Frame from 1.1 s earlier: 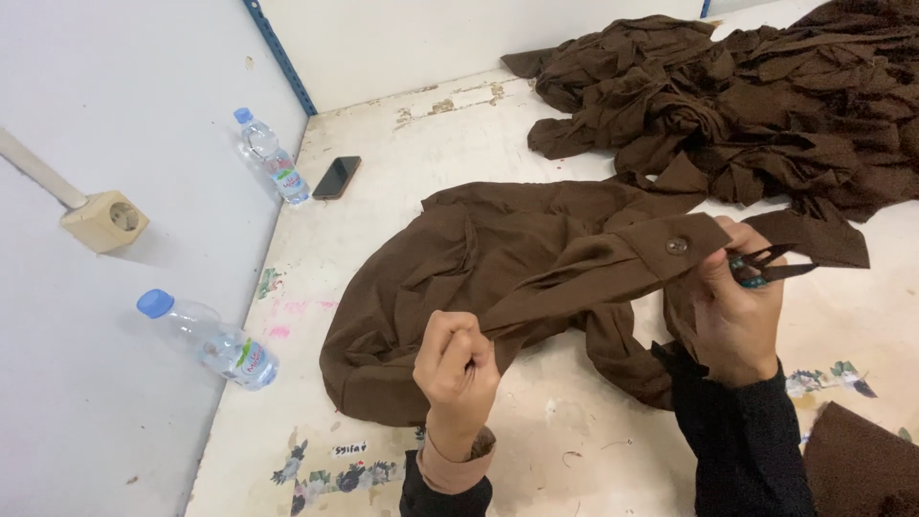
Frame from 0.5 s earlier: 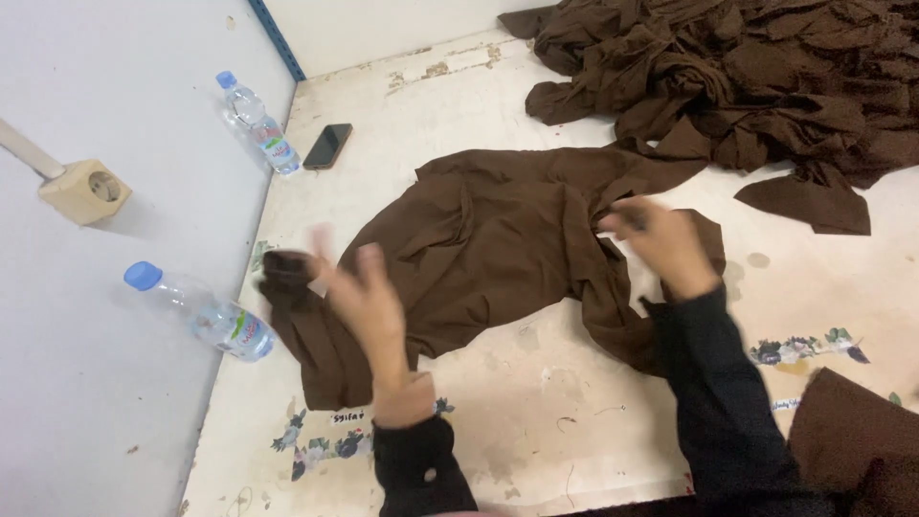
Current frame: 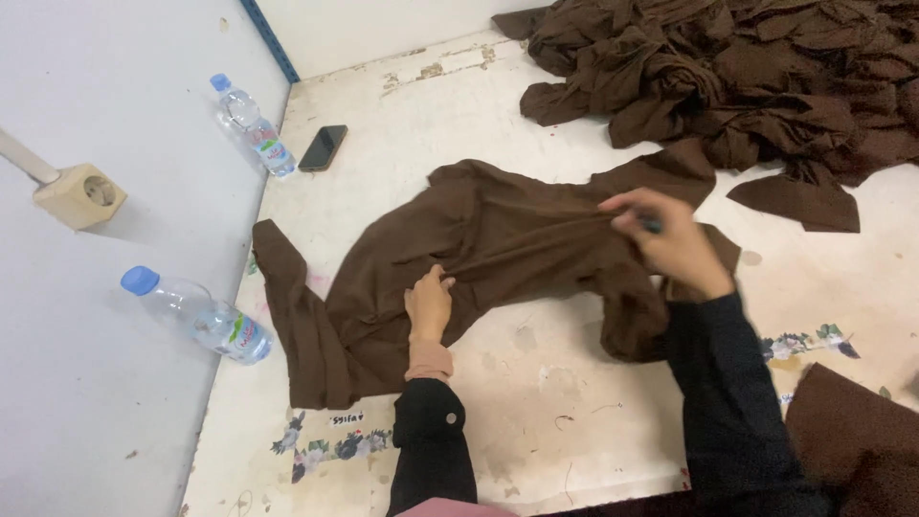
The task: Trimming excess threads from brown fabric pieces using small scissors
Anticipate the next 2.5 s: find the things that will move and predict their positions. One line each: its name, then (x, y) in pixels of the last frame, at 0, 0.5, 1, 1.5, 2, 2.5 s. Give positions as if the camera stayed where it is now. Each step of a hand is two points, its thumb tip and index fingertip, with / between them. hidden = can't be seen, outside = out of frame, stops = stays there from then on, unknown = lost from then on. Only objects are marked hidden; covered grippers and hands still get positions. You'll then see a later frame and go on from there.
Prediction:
brown shirt: (503, 251) (556, 330) (538, 311) (537, 308) (534, 307) (548, 301)
small black thread scissors: (649, 221) (679, 243) (722, 271) (828, 326) (682, 284) (572, 332)
left hand: (453, 286)/(446, 282) (542, 315)/(509, 288) (422, 268)/(405, 248) (344, 354)/(361, 336) (419, 290)/(411, 270) (518, 314)/(541, 343)
right hand: (612, 229)/(599, 212) (658, 241)/(688, 224) (686, 270)/(676, 243) (785, 321)/(794, 307) (652, 276)/(647, 258) (556, 338)/(557, 324)

